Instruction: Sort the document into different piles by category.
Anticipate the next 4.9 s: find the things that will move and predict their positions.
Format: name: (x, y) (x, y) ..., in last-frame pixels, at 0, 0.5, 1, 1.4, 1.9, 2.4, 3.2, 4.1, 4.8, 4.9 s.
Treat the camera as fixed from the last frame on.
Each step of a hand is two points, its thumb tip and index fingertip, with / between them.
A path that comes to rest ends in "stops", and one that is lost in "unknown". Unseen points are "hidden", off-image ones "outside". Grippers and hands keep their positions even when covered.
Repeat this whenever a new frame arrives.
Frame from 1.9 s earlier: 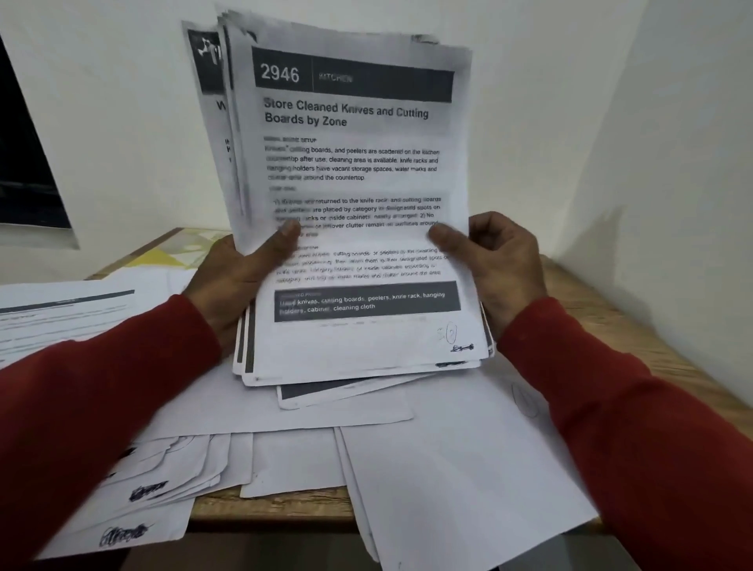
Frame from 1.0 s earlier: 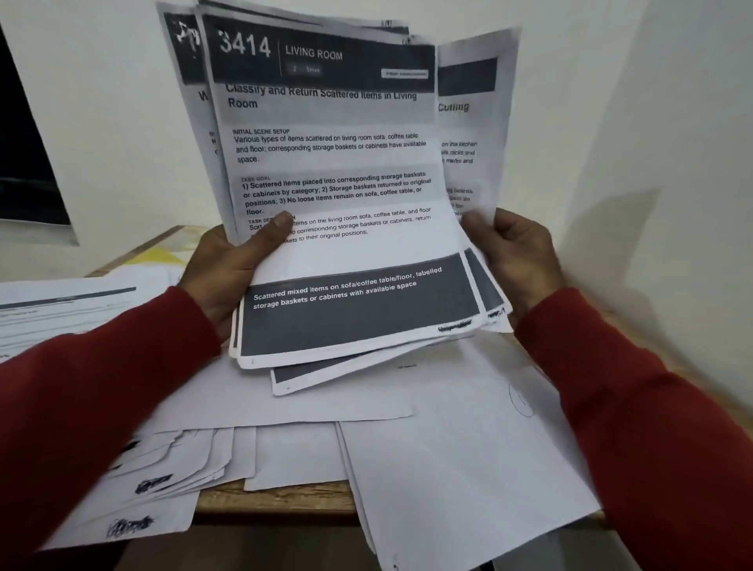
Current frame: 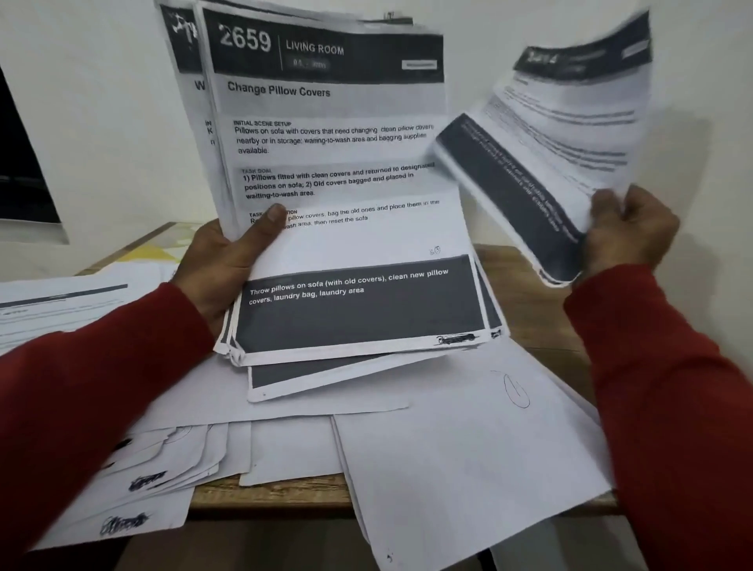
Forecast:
stack of dark-banded task sheets: (339, 198) (336, 196) (349, 206) (312, 209) (340, 201) (326, 219) (355, 227) (355, 242) (348, 229) (349, 229)
3414 scattered items sheet: (553, 153) (469, 156) hidden hidden hidden hidden hidden hidden hidden hidden
2659 pillow covers sheet: (341, 188) (342, 181) (355, 195) (443, 156) (556, 135) (368, 237) (398, 204) (359, 230) (343, 212) (341, 210)
2747 door panel sheet: hidden hidden hidden (300, 180) (346, 189) (273, 299) hidden (583, 154) (382, 224) (383, 224)
3791 dish soap sheet: hidden hidden hidden hidden hidden hidden (283, 189) hidden (282, 160) (277, 160)
1426 colander sheet: (206, 135) (199, 135) (220, 143) (215, 139) (212, 137) (238, 164) (249, 163) (258, 178) (254, 165) (249, 165)
left hand: (281, 209)/(292, 208) (274, 206)/(285, 203) (286, 215)/(292, 214) (281, 211)/(294, 209) (279, 210)/(290, 208) (289, 232)/(295, 233) (281, 209)/(301, 232) (291, 240)/(296, 244) (294, 238)/(297, 239) (295, 235)/(299, 237)
right hand: (596, 197)/(592, 222) (459, 213)/(451, 200) (442, 190)/(438, 205) (511, 191)/(518, 224) (585, 199)/(579, 194) (432, 229)/(423, 231) (467, 218)/(466, 217) (609, 200)/(651, 193) (435, 240)/(456, 224) (438, 238)/(451, 227)

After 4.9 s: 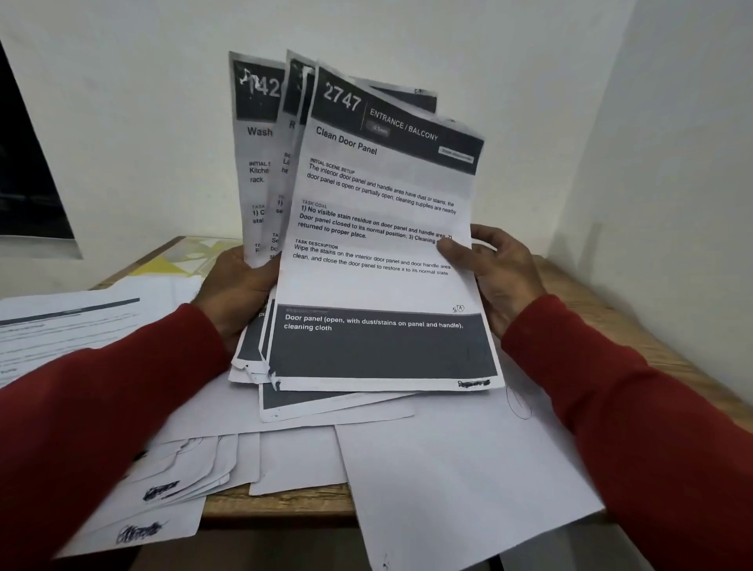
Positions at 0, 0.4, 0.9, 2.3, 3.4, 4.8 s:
stack of dark-banded task sheets: (353, 241) (340, 231) (351, 207) (343, 212) (348, 269) (380, 348)
2659 pillow covers sheet: (344, 223) (334, 213) (360, 201) (489, 179) hidden hidden
2747 door panel sheet: (386, 235) (462, 196) (494, 188) hidden hidden hidden
3791 dish soap sheet: (282, 177) (271, 165) (238, 152) (346, 193) (504, 171) hidden
1426 colander sheet: (255, 182) (244, 171) (216, 164) (212, 159) (323, 191) (386, 192)
left hand: (300, 248)/(305, 250) (294, 236)/(297, 230) (282, 224)/(289, 220) (279, 218)/(288, 214) (279, 221)/(290, 221) (300, 237)/(309, 225)
right hand: (440, 248)/(452, 237) (520, 218)/(522, 234) (472, 221)/(470, 214) (470, 226)/(466, 216) (557, 216)/(561, 239) (456, 232)/(449, 237)

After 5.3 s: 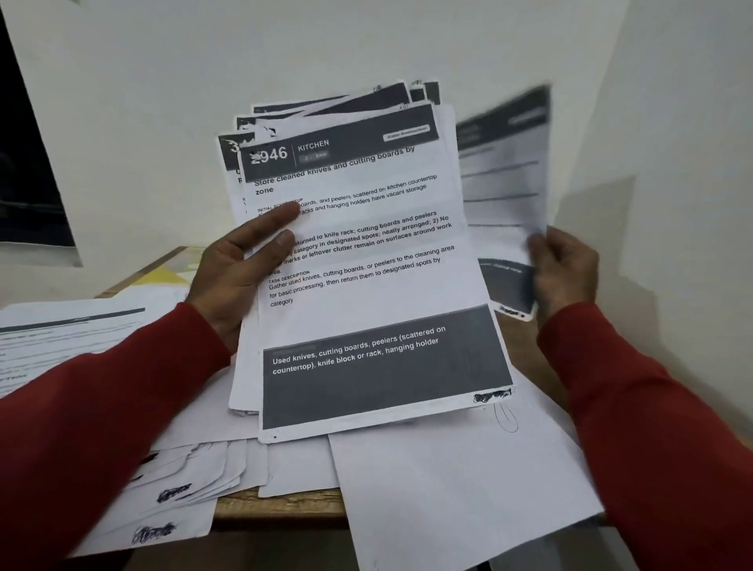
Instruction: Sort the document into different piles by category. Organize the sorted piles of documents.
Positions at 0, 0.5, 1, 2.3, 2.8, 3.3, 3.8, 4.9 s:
stack of dark-banded task sheets: (359, 265) (351, 261) outside hidden (679, 218) (605, 355) (672, 390) (672, 390)
stack of hand-numbered white sheets: (406, 459) (406, 459) (406, 459) (406, 459) (406, 459) (407, 393) (373, 364) (384, 388)
white sheet marked 1: (461, 469) (461, 469) (461, 469) (461, 469) (461, 469) (481, 441) (440, 386) (469, 379)
white sheet marked 3: (212, 418) (212, 418) (212, 418) (212, 418) (212, 418) (212, 418) (212, 418) (341, 388)
left hand: (294, 245)/(301, 215) (288, 250)/(246, 218) (317, 112)/(286, 83) (414, 108)/(398, 91) (487, 187)/(438, 179) (537, 523)/(500, 405) (470, 530)/(458, 407) (381, 435)/(379, 378)
right hand: (529, 241)/(518, 246) (432, 262)/(421, 252) (471, 168)/(477, 127) (528, 167)/(563, 118) (662, 231)/(659, 233) (631, 341)/(640, 322) (436, 340)/(445, 324) (425, 305)/(445, 311)

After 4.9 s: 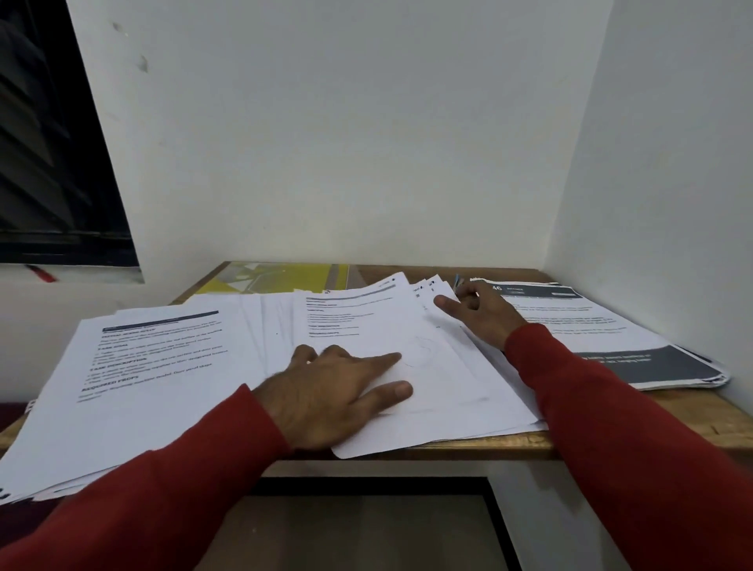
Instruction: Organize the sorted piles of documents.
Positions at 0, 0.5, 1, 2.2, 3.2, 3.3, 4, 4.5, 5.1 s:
stack of hand-numbered white sheets: (406, 365) (407, 365) (386, 357) (385, 360) (380, 367) (381, 367) (387, 367) (402, 365) (413, 363)
white sheet marked 1: (476, 359) (487, 357) (471, 335) (511, 249) (448, 309) (443, 287) (495, 232) (403, 350) (412, 349)
white sheet marked 2: hidden hidden (455, 369) (455, 369) (455, 369) (458, 366) (457, 263) hidden hidden
white sheet marked 3: (376, 347) (390, 356) (353, 343) (353, 332) (351, 333) (347, 333) (367, 349) (297, 374) hidden
left hand: (405, 385)/(402, 354) (351, 329)/(324, 301) (314, 310)/(306, 285) (311, 299)/(306, 278) (312, 301)/(307, 279) (312, 300)/(307, 279) (323, 286)/(300, 267) (331, 293)/(301, 298) (366, 328)/(330, 281)
right hand: (437, 299)/(454, 304) (440, 324)/(451, 302) (460, 303)/(469, 315) (549, 266)/(554, 281) (460, 318)/(460, 323) (464, 303)/(464, 305) (506, 253)/(505, 250) (441, 331)/(455, 306) (437, 337)/(456, 306)

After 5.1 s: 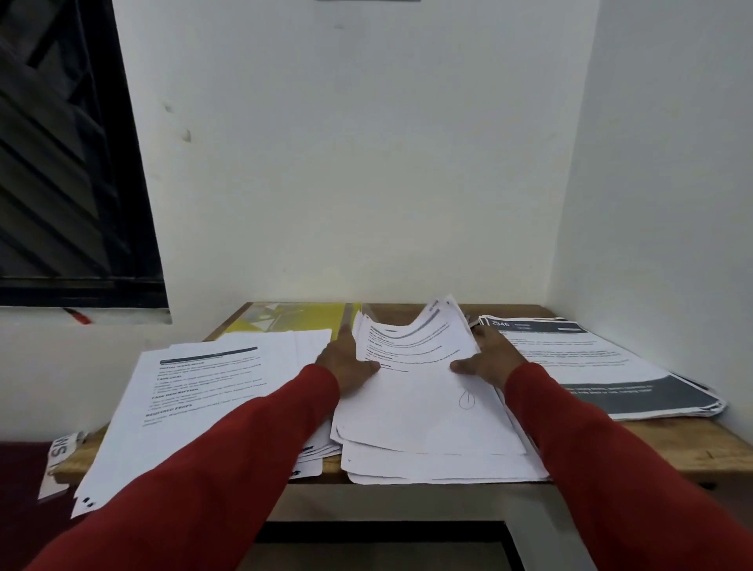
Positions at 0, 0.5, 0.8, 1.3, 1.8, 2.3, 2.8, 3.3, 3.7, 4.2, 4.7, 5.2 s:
stack of hand-numbered white sheets: (426, 394) (428, 379) (434, 296) (439, 298) (418, 371) (426, 326) (444, 212) (432, 285) (397, 263) (388, 303) (379, 317) (381, 294)
white sheet marked 1: (424, 383) (428, 365) (434, 287) (439, 294) (418, 365) (426, 318) (444, 205) (432, 285) (397, 263) (391, 303) (420, 285) (461, 259)
white sheet marked 2: hidden hidden hidden hidden hidden hidden hidden hidden hidden hidden (345, 317) (385, 292)
left hand: (381, 363)/(347, 319) (389, 337)/(375, 318) (386, 262)/(374, 248) (388, 295)/(379, 278) (388, 362)/(355, 323) (390, 306)/(366, 262) (385, 228)/(362, 190) (390, 273)/(386, 260) (358, 263)/(361, 262) (353, 303)/(354, 304) (348, 296)/(358, 302) (340, 288)/(349, 287)
right hand: (447, 370)/(463, 341) (450, 347)/(489, 324) (473, 288)/(484, 266) (473, 298)/(484, 283) (448, 359)/(458, 342) (457, 315)/(476, 306) (509, 230)/(507, 206) (482, 279)/(482, 267) (449, 261)/(458, 260) (440, 292)/(447, 299) (468, 282)/(469, 291) (456, 285)/(456, 295)

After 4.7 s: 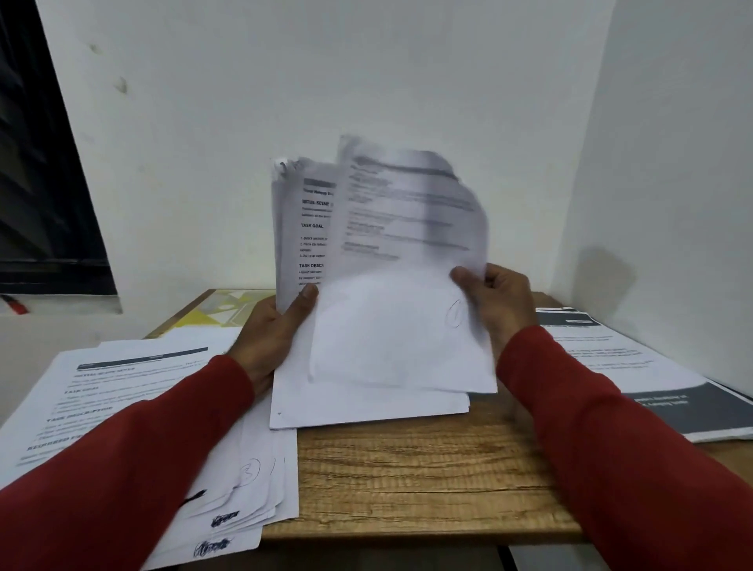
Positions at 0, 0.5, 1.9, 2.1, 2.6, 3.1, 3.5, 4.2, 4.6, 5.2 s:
stack of hand-numbered white sheets: (353, 312) (355, 283) (363, 287) (336, 295) (345, 262) (363, 294) (371, 290) (347, 275) (361, 293) (329, 267)
white sheet marked 1: (406, 271) (457, 239) hidden hidden hidden hidden hidden hidden hidden hidden
white sheet marked 2: (300, 318) (358, 282) (386, 252) (414, 235) (457, 218) hidden hidden hidden hidden hidden
white sheet marked 3: hidden hidden (286, 254) (308, 266) (347, 262) (368, 291) (385, 277) (450, 242) hidden hidden
white sheet marked 4: hidden hidden hidden hidden hidden hidden hidden (350, 273) (361, 291) (490, 235)
left hand: (312, 286)/(327, 294) (302, 275)/(317, 274) (314, 279)/(325, 276) (311, 283)/(317, 278) (298, 273)/(305, 265) (314, 289)/(321, 293) (310, 280)/(320, 287) (289, 269)/(301, 274) (306, 283)/(313, 285) (288, 269)/(296, 267)
right hand: (466, 268)/(466, 279) (450, 272)/(450, 285) (444, 268)/(446, 283) (471, 259)/(471, 286) (462, 269)/(455, 266) (447, 255)/(424, 267) (440, 276)/(442, 291) (461, 275)/(458, 264) (436, 259)/(421, 284) (530, 263)/(536, 266)

